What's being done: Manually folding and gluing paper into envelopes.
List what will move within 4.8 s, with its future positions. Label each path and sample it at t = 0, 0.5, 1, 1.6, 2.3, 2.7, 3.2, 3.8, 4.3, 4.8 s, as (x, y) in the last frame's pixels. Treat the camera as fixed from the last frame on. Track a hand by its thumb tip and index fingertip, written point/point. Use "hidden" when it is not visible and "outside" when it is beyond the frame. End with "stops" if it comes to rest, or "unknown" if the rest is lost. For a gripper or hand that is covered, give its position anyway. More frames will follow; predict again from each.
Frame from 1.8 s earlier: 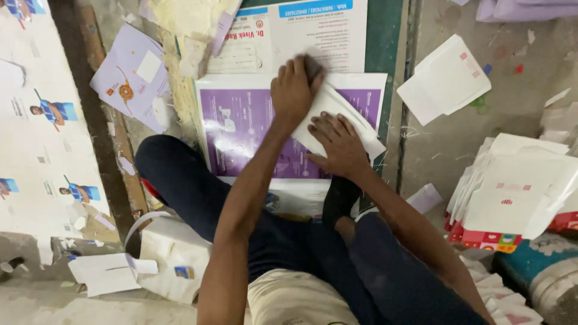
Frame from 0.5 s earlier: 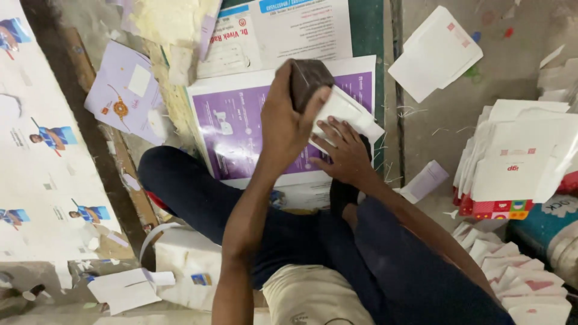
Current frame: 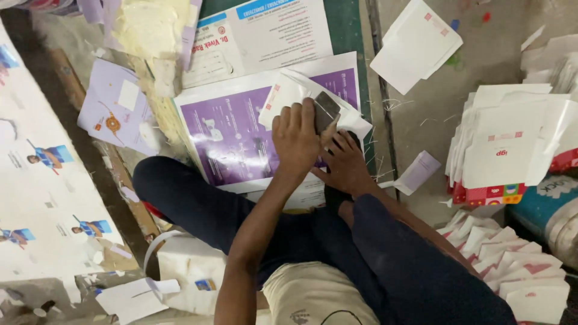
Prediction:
dark brown pressing block: (324, 112) (272, 91) (243, 40) stops
stack of folded white envelopes: (307, 105) (314, 109) (307, 108) (291, 130) (430, 45) stops
stack of white envelope blanks with colourful flaps: (510, 144) (510, 144) (510, 144) (510, 144) (510, 144) (510, 144) (510, 144) (522, 111) (522, 117) (491, 149)
left hand: (335, 118)/(307, 97) (288, 91)/(261, 83) (258, 82)/(237, 47) (277, 131)/(280, 112) (363, 90)/(354, 65) (319, 157)/(313, 144) (315, 139)/(311, 128) (319, 140)/(314, 129) (321, 138)/(317, 127) (328, 146)/(326, 136)
right hand: (309, 170)/(314, 147) (355, 125)/(357, 114) (334, 140)/(336, 106) (309, 122)/(302, 100) (509, 73)/(547, 42) (466, 146)/(507, 135) (465, 143)/(509, 132) (482, 143)/(503, 130) (459, 146)/(495, 130) (499, 164)/(524, 163)

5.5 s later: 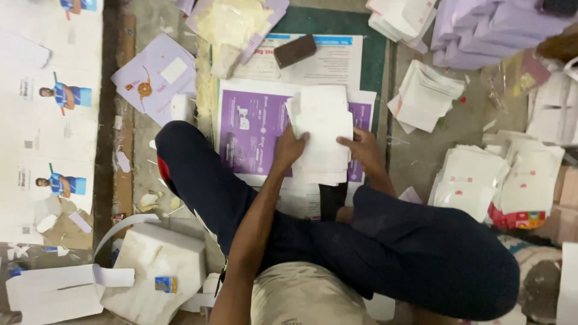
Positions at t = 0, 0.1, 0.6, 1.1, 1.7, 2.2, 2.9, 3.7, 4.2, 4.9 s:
stack of white envelope blanks with colourful flaps: (321, 134) (315, 126) (325, 123) (330, 129) (329, 128) (325, 126) (313, 130) (333, 107) (344, 87) (342, 102)
left hand: (304, 126)/(291, 120) (306, 130)/(293, 121) (295, 125)/(292, 120) (296, 120)/(289, 104) (295, 124)/(295, 109) (283, 131)/(279, 119) (294, 145)/(282, 137) (328, 126)/(320, 117) (318, 118)/(312, 80) (316, 132)/(303, 99)
right hand: (337, 139)/(338, 131) (325, 126)/(331, 121) (340, 127)/(348, 117) (350, 134)/(356, 128) (348, 134)/(354, 129) (349, 130)/(355, 124) (338, 129)/(340, 121) (336, 121)/(350, 100) (365, 167)/(376, 149) (337, 128)/(348, 95)

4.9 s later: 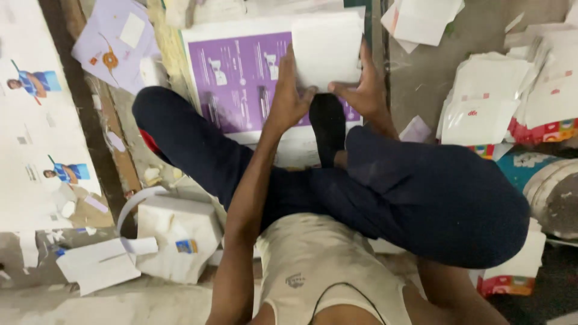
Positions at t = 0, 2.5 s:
stack of white envelope blanks with colourful flaps: (327, 51) (326, 68)
left hand: (310, 91)/(291, 54) (307, 113)/(290, 60)

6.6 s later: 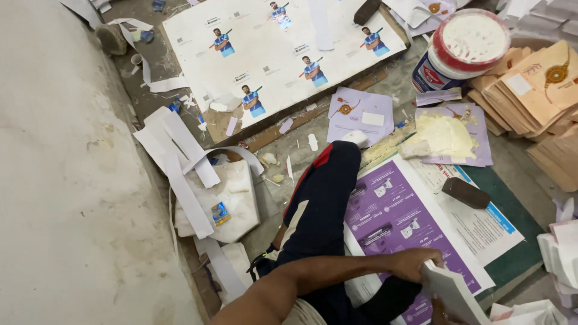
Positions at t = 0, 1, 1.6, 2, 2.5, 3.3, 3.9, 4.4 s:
stack of white envelope blanks with colourful flaps: (456, 294) (452, 296) (442, 287) (433, 287) (465, 287) (465, 290) (458, 284) (461, 298)
left hand: (427, 285)/(438, 271) (419, 276)/(427, 268) (409, 267)/(417, 264) (409, 265)/(411, 256) (434, 282)/(434, 276) (447, 317)/(470, 290) (436, 310)/(462, 284) (423, 290)/(453, 271)

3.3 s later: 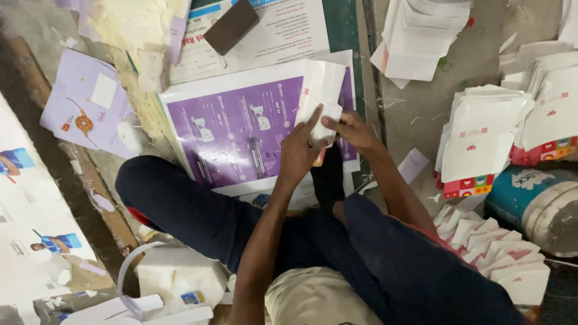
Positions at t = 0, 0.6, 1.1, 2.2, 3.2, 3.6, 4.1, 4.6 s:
dark brown pressing block: (231, 26) (231, 26) (231, 26) (231, 26) (231, 26) (231, 26) (289, 67) (312, 102)
stack of white envelope blanks with colourful flaps: (321, 103) (314, 105) (327, 109) (334, 119) (339, 109) (336, 114) (329, 128) (326, 119)
left hand: (333, 143)/(320, 105) (326, 145)/(314, 105) (306, 144)/(300, 102) (317, 78)/(316, 101) (329, 111)/(318, 91) (301, 99)/(304, 109) (293, 61)/(282, 47) (317, 106)/(308, 93)
right hand: (325, 120)/(320, 124) (331, 140)/(316, 134) (319, 134)/(298, 128) (321, 154)/(304, 141) (329, 150)/(325, 142) (317, 170)/(297, 152) (318, 169)/(296, 153) (313, 171)/(301, 160)

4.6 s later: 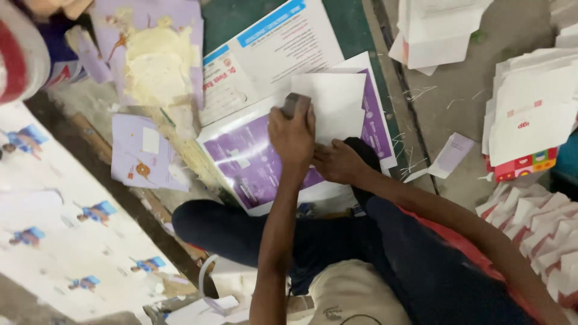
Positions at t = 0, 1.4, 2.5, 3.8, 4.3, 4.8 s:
dark brown pressing block: (296, 108) (263, 145) (248, 153) (290, 139) (310, 118) (318, 107)
stack of white envelope blanks with colourful flaps: (329, 113) (341, 121) (343, 118) (337, 124) (344, 105) (343, 105)
left hand: (311, 106)/(301, 94) (275, 138)/(267, 122) (323, 128)/(305, 107) (297, 111)/(284, 111) (324, 103)/(297, 97) (331, 91)/(311, 83)
right hand: (320, 165)/(307, 155) (349, 122)/(309, 118) (334, 121)/(304, 112) (341, 135)/(310, 113) (340, 154)/(323, 142) (345, 152)/(324, 142)

